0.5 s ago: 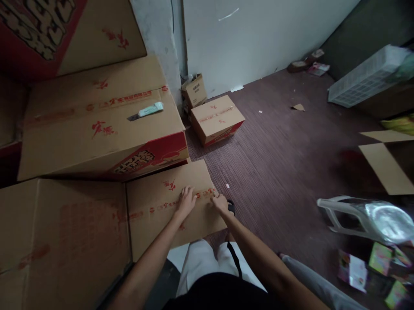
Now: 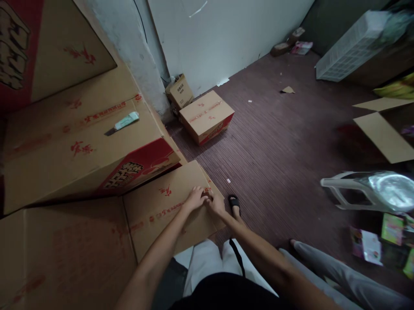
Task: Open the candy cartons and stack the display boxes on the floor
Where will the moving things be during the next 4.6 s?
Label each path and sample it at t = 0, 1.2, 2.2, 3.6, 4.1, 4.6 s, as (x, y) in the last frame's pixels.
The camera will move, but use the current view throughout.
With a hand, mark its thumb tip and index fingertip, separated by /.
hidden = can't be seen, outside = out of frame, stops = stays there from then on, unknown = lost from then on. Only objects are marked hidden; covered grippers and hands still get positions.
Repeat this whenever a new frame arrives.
brown candy carton with red print: (171, 211) (173, 214) (188, 214) (188, 236) (206, 233) (215, 245)
left hand: (206, 196)/(205, 195) (161, 217)/(164, 214) (153, 249)/(157, 254) unknown
right hand: (207, 199)/(206, 195) (201, 216)/(203, 218) (172, 215)/(174, 213) (203, 249)/(206, 240) unknown

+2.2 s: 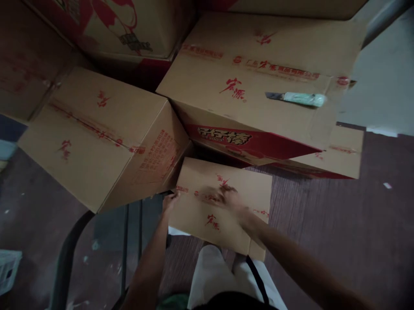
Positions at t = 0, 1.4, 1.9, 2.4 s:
brown candy carton with red print: (221, 205) (215, 221) (223, 231) (220, 240)
right hand: (218, 195)/(217, 194) (222, 249)/(227, 246) unknown

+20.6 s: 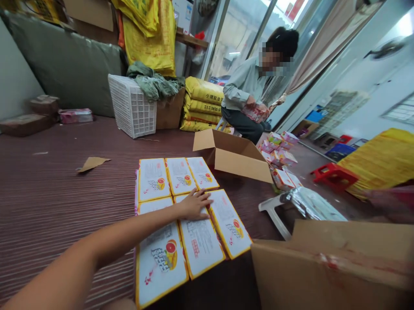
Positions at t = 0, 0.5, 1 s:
left hand: (211, 220)/(214, 203) (205, 216)/(208, 198) (191, 197)/(186, 178)

